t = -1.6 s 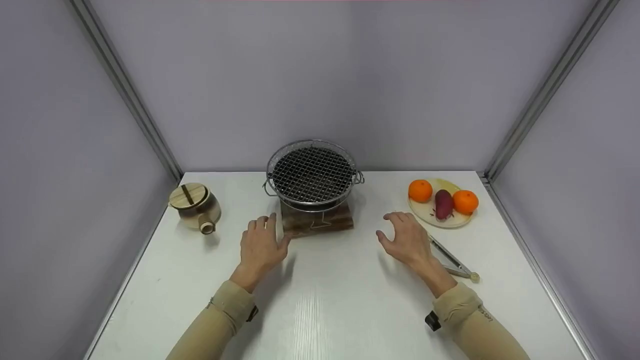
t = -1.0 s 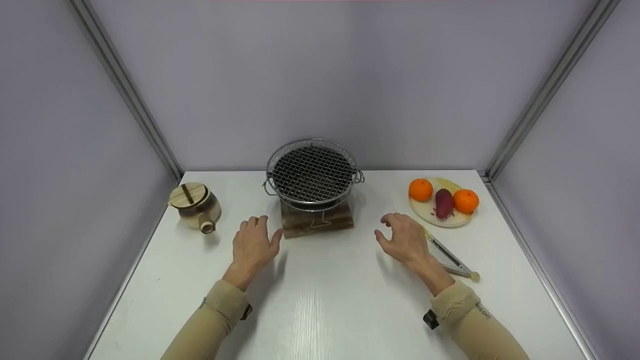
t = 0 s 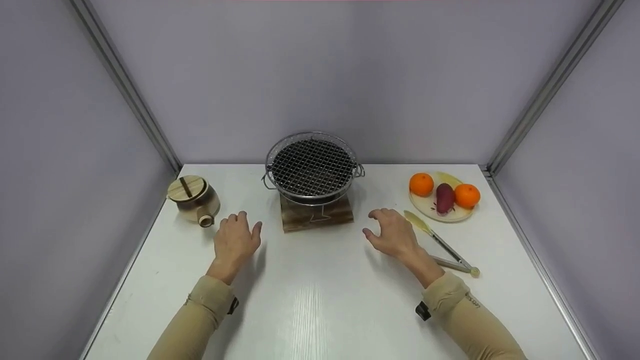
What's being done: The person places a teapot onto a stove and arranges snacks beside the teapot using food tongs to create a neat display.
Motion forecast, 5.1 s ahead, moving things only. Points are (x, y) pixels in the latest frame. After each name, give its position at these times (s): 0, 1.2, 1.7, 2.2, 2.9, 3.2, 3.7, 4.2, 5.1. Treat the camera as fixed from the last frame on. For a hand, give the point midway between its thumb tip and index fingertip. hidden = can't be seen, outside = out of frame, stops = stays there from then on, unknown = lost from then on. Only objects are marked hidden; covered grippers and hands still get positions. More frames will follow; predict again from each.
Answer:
left hand: (250, 222) (228, 220) (213, 216) (204, 216) (199, 216) (204, 217) (208, 219) (205, 221) (199, 223)
right hand: (366, 224) (349, 228) (347, 226) (344, 227) (337, 224) (334, 222) (330, 218) stops

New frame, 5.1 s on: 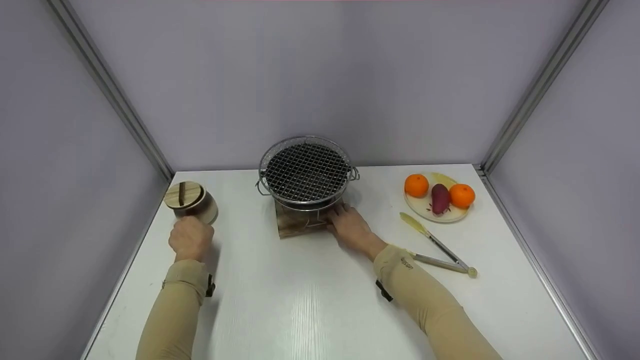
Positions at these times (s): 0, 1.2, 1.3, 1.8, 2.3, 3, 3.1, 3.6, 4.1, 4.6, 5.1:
ceramic teapot with wooden lid: (192, 203) (194, 204) (193, 204) (196, 204) (201, 202) (208, 191) (210, 189) (215, 177) (218, 165) (227, 156) (236, 152)
left hand: (193, 232) (190, 235) (190, 234) (192, 231) (195, 232) (202, 215) (203, 214) (206, 202) (204, 193) (212, 184) (220, 180)

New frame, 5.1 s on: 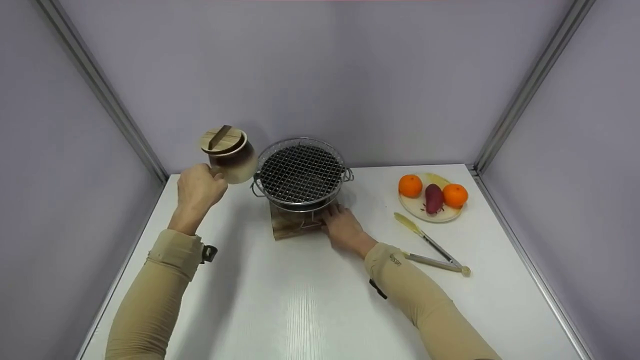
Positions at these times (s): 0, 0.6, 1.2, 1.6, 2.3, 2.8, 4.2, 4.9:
ceramic teapot with wooden lid: (230, 154) (246, 146) (260, 142) (271, 140) (280, 142) stops
left hand: (214, 181) (228, 171) (243, 165) (253, 162) (263, 163) (267, 161) (262, 162) (254, 166)

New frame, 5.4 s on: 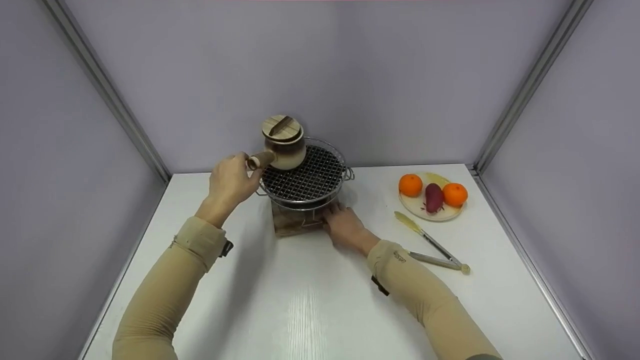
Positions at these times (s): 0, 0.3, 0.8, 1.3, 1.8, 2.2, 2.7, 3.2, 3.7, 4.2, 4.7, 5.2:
left hand: (250, 167) (245, 170) (243, 184) (253, 198) (260, 213) (262, 216) (268, 221) (275, 222) (282, 222) (286, 222) (291, 223) (295, 219)
right hand: (322, 217) (323, 221) (324, 223) (326, 226) (342, 222) (354, 222) (365, 223) (374, 226) (385, 227) (395, 228) (405, 240) (415, 246)

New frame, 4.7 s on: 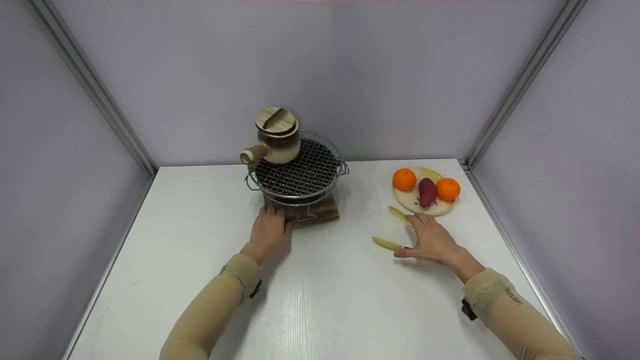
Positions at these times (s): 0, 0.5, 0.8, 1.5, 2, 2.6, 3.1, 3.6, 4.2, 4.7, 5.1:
metal tongs with yellow tips: (413, 239) (413, 239) (413, 239) (409, 232) (413, 237) (424, 237) (431, 227) (426, 217) (421, 208) (428, 197) (434, 193)
right hand: (399, 235) (409, 241) (409, 242) (409, 241) (408, 239) (409, 235) (415, 223) (421, 215) (423, 205) (426, 197) (428, 195)

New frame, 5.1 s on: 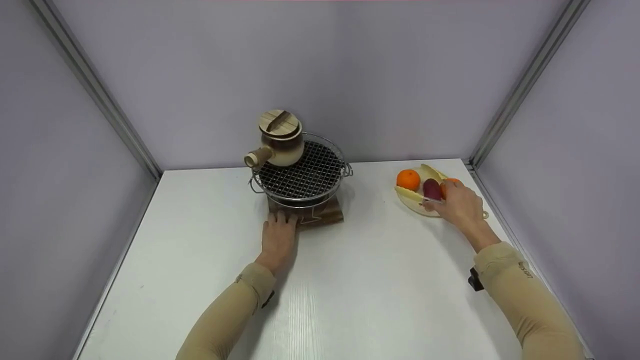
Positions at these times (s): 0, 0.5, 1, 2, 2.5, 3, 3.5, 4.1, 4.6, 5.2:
metal tongs with yellow tips: (442, 194) (442, 192) (442, 190) (438, 187) (438, 187) (438, 186) (437, 184) (434, 179) (428, 173) (420, 168)
orange mandarin: (408, 181) (408, 181) (408, 181) (408, 181) (407, 179) (406, 177) (404, 175) (400, 169) (393, 163) (383, 159)
right hand: (432, 196) (433, 197) (434, 195) (430, 192) (429, 191) (429, 190) (428, 187) (425, 181) (420, 179) (411, 172)

